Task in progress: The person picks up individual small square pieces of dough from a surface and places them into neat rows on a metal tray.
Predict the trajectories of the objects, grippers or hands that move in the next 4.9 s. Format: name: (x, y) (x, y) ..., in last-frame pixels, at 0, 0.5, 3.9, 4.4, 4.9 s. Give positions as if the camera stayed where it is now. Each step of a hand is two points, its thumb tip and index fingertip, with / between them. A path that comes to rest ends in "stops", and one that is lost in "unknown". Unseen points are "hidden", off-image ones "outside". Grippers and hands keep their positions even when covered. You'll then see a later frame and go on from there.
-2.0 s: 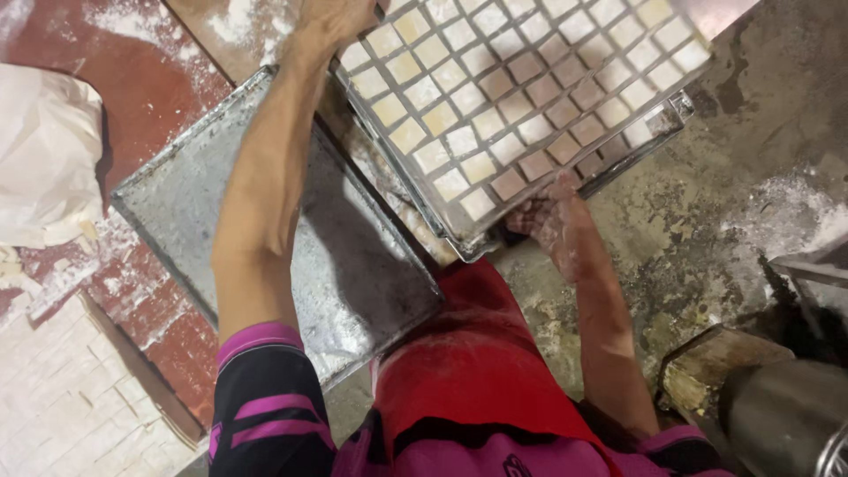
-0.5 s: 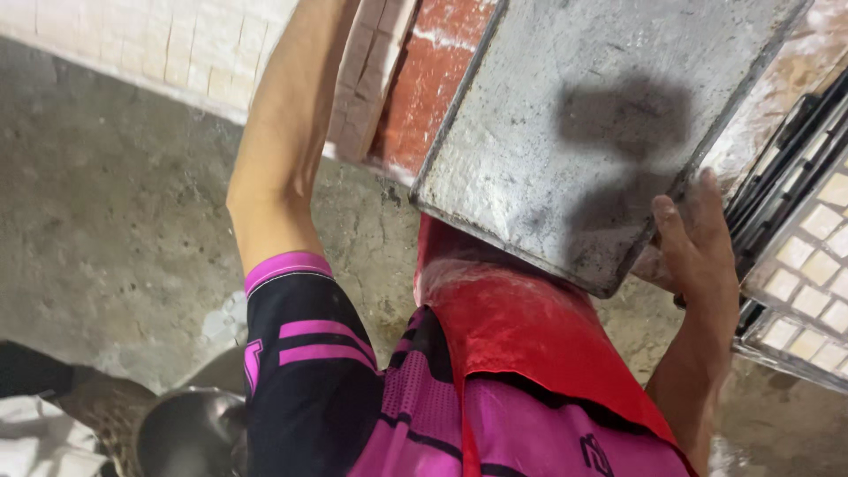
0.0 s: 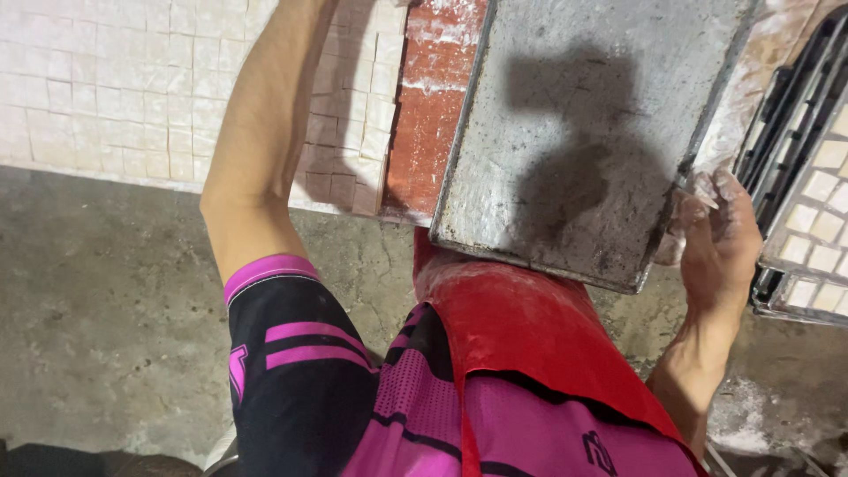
small stack of dough squares: hidden (500, 52) (706, 134) (647, 106) (562, 110)
right hand: (691, 202)/(701, 174) (585, 112)/(566, 54) (713, 138)/(714, 114) (669, 120)/(658, 91) (603, 106)/(571, 80)

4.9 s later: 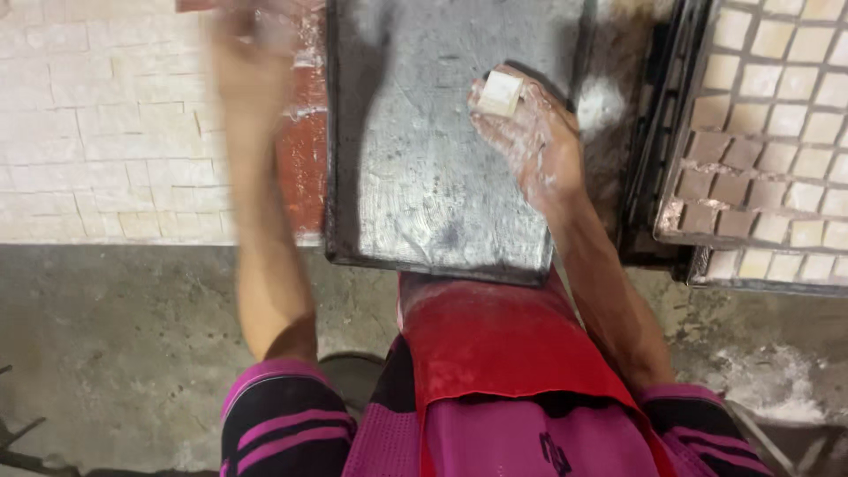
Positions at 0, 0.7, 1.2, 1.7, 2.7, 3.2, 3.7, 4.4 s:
small stack of dough squares: (500, 94) (498, 48) hidden hidden hidden hidden hidden hidden
left hand: (360, 55)/(345, 38) (493, 47)/(495, 37) outside outside outside unknown
right hand: (537, 84)/(505, 63) (552, 68)/(518, 51) (558, 87)/(538, 63) (561, 92)/(539, 70) (559, 89)/(534, 80) unknown

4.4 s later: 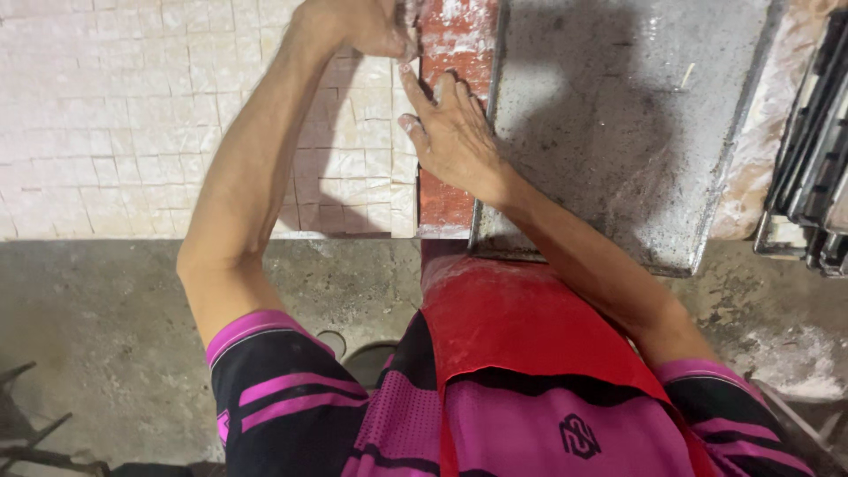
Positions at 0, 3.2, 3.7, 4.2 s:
square dough piece: hidden (635, 67) (695, 85) (710, 89)
square dough piece: hidden (628, 71) (682, 89) (696, 93)
right hand: (404, 122)/(408, 73) (660, 57)/(608, 45) (704, 83)/(646, 64) (716, 88)/(653, 65)

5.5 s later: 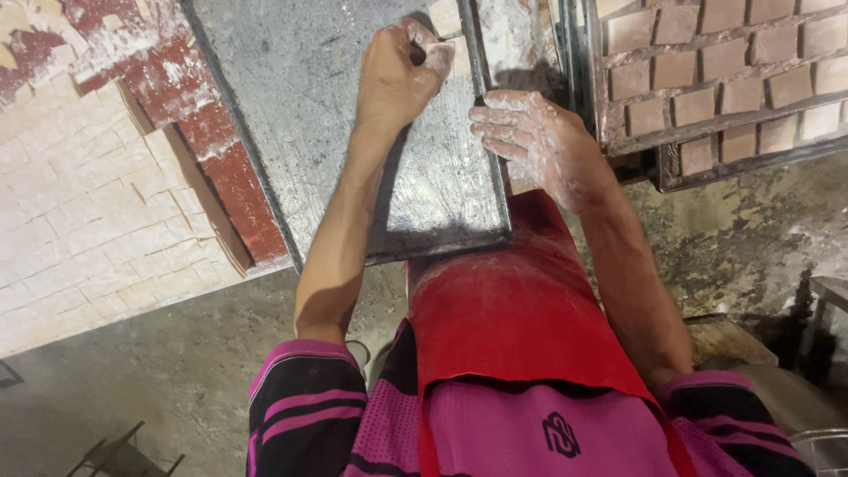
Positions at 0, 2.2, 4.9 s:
square dough piece: (453, 57) (426, 37) (426, 37)
left hand: (440, 51)/(438, 53) (269, 122)/(259, 96) unknown
right hand: (538, 93)/(491, 95) (283, 189)/(271, 147) (513, 27)/(470, 17)

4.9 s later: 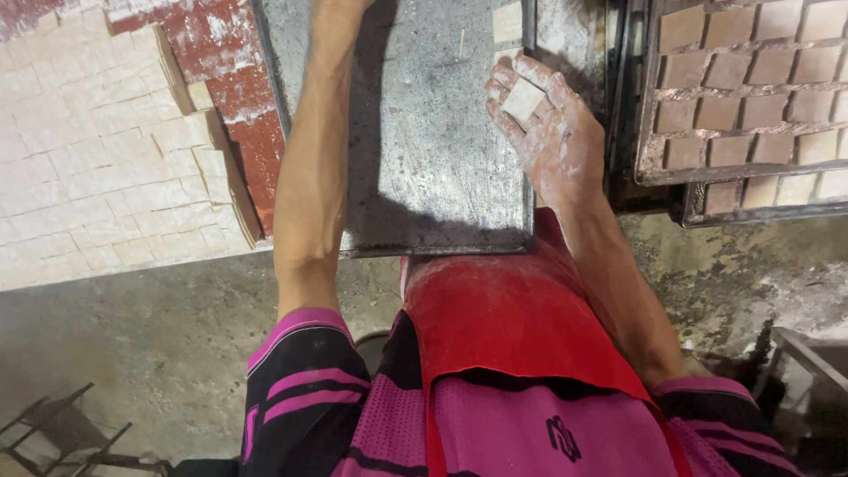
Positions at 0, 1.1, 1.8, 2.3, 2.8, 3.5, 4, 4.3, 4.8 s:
square dough piece: (523, 99) (489, 109) (475, 117) (494, 134) (505, 126) (534, 142) stops
square dough piece: (523, 99) (491, 108) (477, 116) (495, 134) (500, 135) (504, 157) (535, 173) stops
right hand: (562, 81)/(519, 62) (530, 89)/(500, 66) (524, 89)/(490, 69) (567, 98)/(515, 78) (667, 127)/(632, 101) (654, 135)/(621, 115) (589, 127)/(567, 111) (537, 135)/(541, 106) (554, 113)/(548, 110)

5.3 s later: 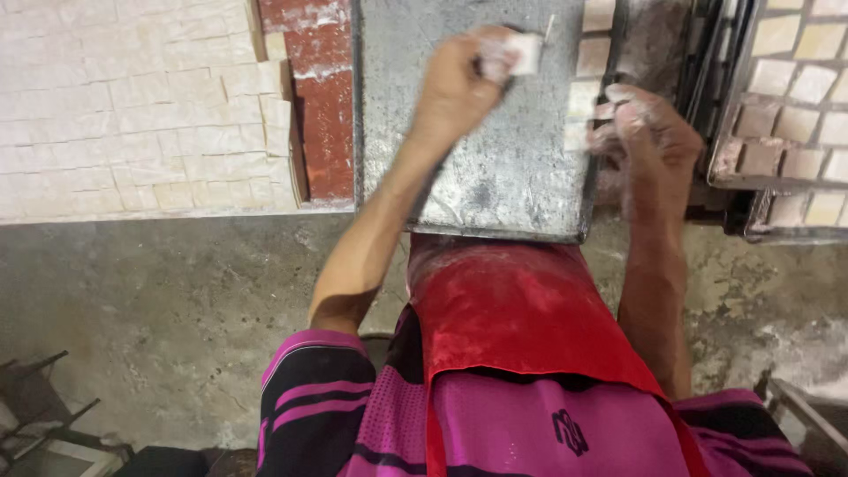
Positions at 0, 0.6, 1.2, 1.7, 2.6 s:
square dough piece: (522, 54) (547, 153) (554, 155) (542, 159) (564, 156)
left hand: (519, 57)/(526, 50) (515, 158)/(543, 133) (533, 153)/(530, 127) (526, 162)/(544, 139) (288, 76)/(282, 71)
right hand: (622, 112)/(610, 93) (647, 98)/(638, 87) (641, 108)/(632, 100) (638, 104)/(630, 86) (310, 164)/(284, 114)

